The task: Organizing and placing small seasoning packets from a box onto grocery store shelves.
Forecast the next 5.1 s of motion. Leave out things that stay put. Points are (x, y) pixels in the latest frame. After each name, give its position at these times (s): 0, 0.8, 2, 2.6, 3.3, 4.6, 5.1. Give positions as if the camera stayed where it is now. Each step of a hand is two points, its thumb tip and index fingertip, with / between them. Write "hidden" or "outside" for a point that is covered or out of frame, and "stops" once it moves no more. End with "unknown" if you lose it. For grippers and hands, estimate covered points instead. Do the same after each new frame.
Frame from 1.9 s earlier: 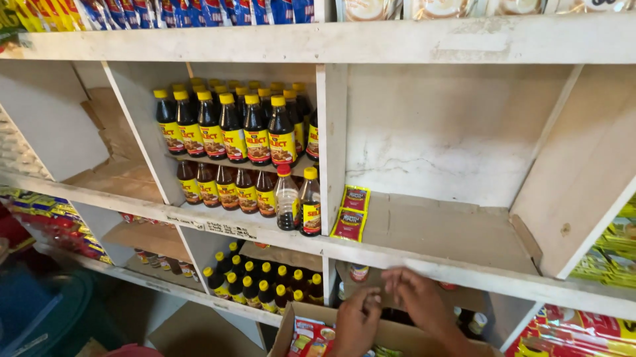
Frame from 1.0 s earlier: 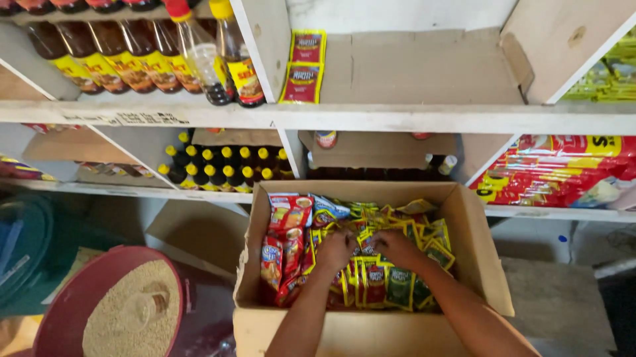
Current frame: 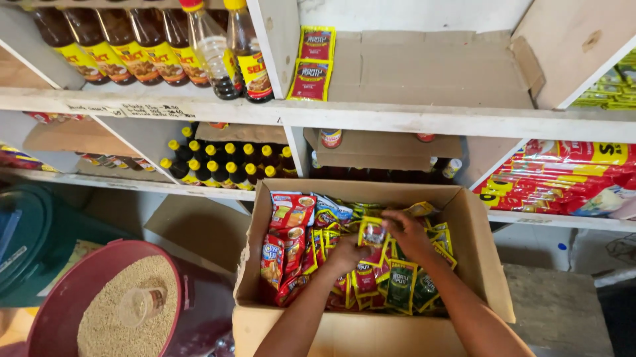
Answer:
red and yellow Datu Puti sachet: (373, 237) (376, 238) (325, 60) (309, 46) (301, 42) (306, 42) (306, 42)
left hand: (374, 252)/(374, 242) (379, 245)/(381, 241) (310, 78)/(307, 72) (300, 60)/(301, 49) (327, 70)/(306, 51) (342, 199)/(343, 192) (335, 225)/(332, 217)
right hand: (385, 223)/(385, 215) (386, 219)/(388, 222) (340, 35)/(336, 49) (321, 29)/(327, 44) (307, 45)/(300, 32) unknown

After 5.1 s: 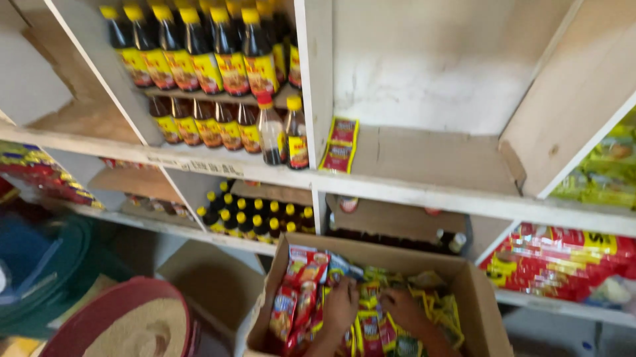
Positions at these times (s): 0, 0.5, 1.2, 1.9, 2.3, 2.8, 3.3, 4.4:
red and yellow Datu Puti sachet: hidden (371, 334) (380, 311) (383, 301) (384, 298) (373, 252) (352, 178) (331, 155)
left hand: (353, 290)/(351, 282) (362, 305)/(361, 302) (379, 314)/(381, 309) (387, 326)/(388, 311) (384, 325)/(384, 315) (365, 274)/(363, 280) (337, 198)/(337, 207) (328, 166)/(324, 161)
right hand: (382, 301)/(380, 301) (379, 319)/(377, 311) (385, 289)/(382, 293) (391, 282)/(393, 290) (393, 280)/(392, 285) (387, 231)/(384, 236) (364, 159)/(360, 169) (345, 142)/(351, 142)

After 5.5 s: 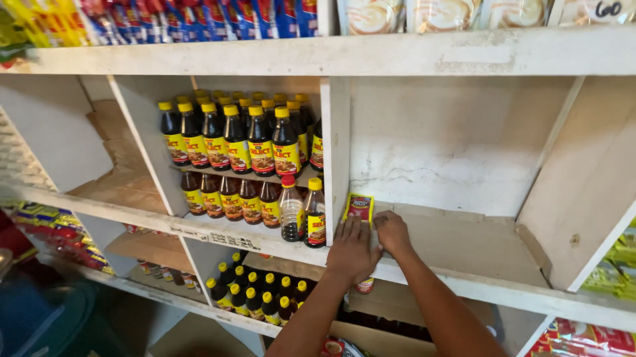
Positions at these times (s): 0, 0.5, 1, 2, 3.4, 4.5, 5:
red and yellow Datu Puti sachet: (353, 231) (352, 244) stops
red and yellow Datu Puti sachet: hidden hidden hidden outside outside (364, 204) (357, 207)
left hand: (379, 247)/(364, 223) (385, 333)/(381, 328) outside outside outside (353, 219)/(354, 211) (364, 224)/(363, 209)
right hand: (377, 218)/(377, 218) (396, 339)/(397, 351) outside outside (409, 355)/outside (374, 193)/(375, 200) (367, 200)/(375, 197)

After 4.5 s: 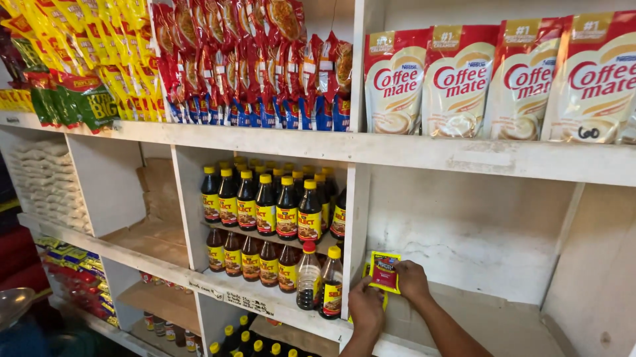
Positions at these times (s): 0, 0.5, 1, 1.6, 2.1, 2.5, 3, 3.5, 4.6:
red and yellow Datu Puti sachet: (385, 272) (378, 275) (375, 275) stops
left hand: (373, 288)/(374, 279) (385, 294)/(384, 277) (385, 294)/(378, 279) (383, 287)/(379, 276) (384, 286)/(381, 272) outside/(400, 352) outside outside outside
right hand: (395, 261)/(395, 269) (388, 268)/(395, 266) (387, 270)/(388, 274) (389, 273)/(387, 272) (389, 272)/(389, 271) (405, 276)/(405, 280) outside outside outside

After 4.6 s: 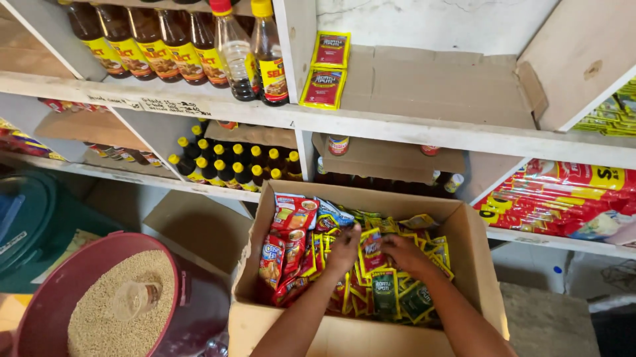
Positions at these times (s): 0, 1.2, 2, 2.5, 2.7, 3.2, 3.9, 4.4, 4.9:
red and yellow Datu Puti sachet: (373, 251) (366, 245) (348, 145) (321, 74) (320, 74) (318, 72) (314, 65) (313, 67) (315, 80)
left hand: (359, 228)/(356, 233) (355, 243)/(354, 244) (344, 162)/(336, 144) (304, 90)/(301, 86) (301, 89)/(300, 89) (297, 82)/(295, 87) (348, 90)/(331, 65) (351, 93)/(333, 65) (362, 196)/(358, 191)
right hand: (378, 250)/(377, 249) (379, 226)/(378, 227) (365, 123)/(361, 130) (344, 57)/(341, 67) (342, 58)/(339, 68) (342, 62)/(343, 69) (344, 63)/(343, 64) (348, 64)/(348, 62) (370, 191)/(367, 193)

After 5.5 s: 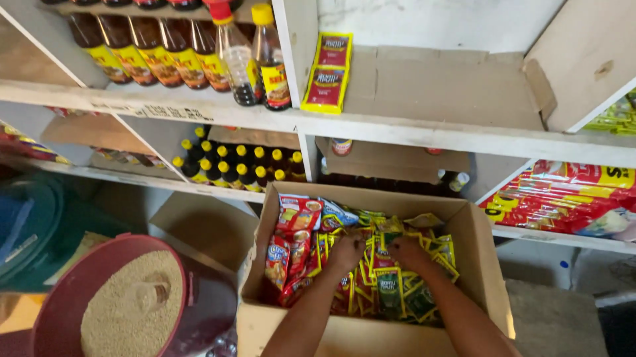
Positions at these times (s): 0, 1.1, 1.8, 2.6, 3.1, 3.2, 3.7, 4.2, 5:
red and yellow Datu Puti sachet: (384, 250) (376, 250) (376, 246) (356, 171) (337, 59) (335, 48) (326, 50) stops
left hand: (364, 243)/(363, 244) (374, 235)/(367, 238) (370, 233)/(364, 237) (343, 188)/(344, 179) (316, 87)/(317, 70) (316, 78)/(313, 57) (316, 57)/(309, 25) (332, 66)/(330, 49) (337, 49)/(324, 28)
right hand: (388, 247)/(392, 250) (381, 239)/(380, 240) (387, 233)/(382, 234) (373, 162)/(367, 157) (352, 48)/(346, 43) (352, 34)/(345, 29) (338, 44)/(338, 38) (340, 43)/(335, 38) (343, 47)/(340, 41)

